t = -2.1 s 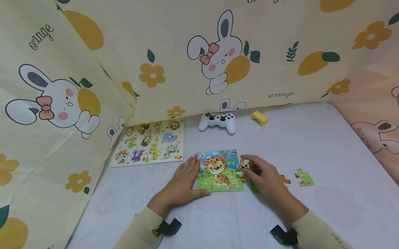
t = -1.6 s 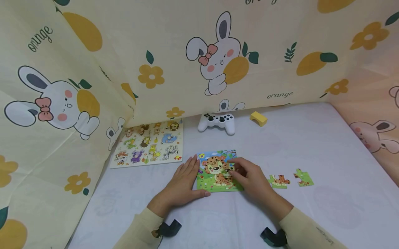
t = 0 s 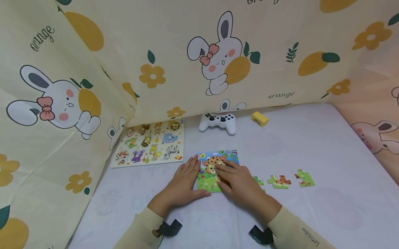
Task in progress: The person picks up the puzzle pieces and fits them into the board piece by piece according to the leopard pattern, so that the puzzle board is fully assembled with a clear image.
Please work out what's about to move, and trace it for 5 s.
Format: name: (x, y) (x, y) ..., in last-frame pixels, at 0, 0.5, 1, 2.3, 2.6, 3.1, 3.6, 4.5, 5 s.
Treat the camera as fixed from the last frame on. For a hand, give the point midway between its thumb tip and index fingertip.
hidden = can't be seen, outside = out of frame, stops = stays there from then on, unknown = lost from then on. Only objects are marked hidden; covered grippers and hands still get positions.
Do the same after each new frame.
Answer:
green grass corner puzzle piece: (258, 182) (258, 182) (258, 182) (258, 182) (258, 182) (253, 185) (245, 174) (217, 181) (206, 180)
right hand: (219, 176) (218, 178) (220, 178) (258, 177) (257, 185) (255, 185) (249, 170) (223, 176) (211, 176)

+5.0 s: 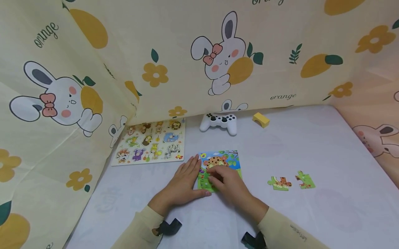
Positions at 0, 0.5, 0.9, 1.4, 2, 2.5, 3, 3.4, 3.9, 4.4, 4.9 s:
leopard paws puzzle piece: (281, 183) (281, 183) (281, 183) (281, 183) (281, 183) (281, 183) (281, 183) (281, 183) (280, 183) (269, 176) (244, 180)
right hand: (211, 176) (212, 180) (213, 182) (211, 182) (217, 181) (256, 165) (300, 151) (284, 164) (278, 185) (271, 173) (251, 177)

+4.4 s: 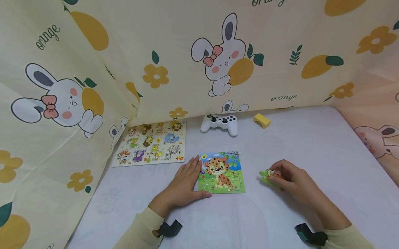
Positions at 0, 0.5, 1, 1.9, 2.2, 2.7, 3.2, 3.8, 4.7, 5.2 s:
leopard paws puzzle piece: (270, 177) (245, 181) (228, 182) (220, 184) stops
right hand: (271, 175) (252, 179) (235, 179) (225, 183) (227, 181) (256, 166) (310, 152) (312, 165) (306, 181) (304, 173)

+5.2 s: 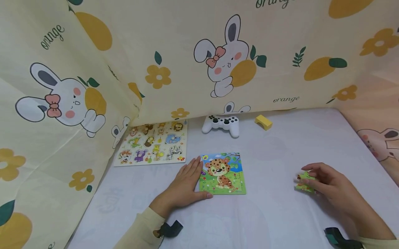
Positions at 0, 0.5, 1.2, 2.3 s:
leopard tail corner puzzle piece: (305, 182) (278, 186) (241, 182) (237, 185)
right hand: (306, 175) (280, 177) (247, 176) (239, 183)

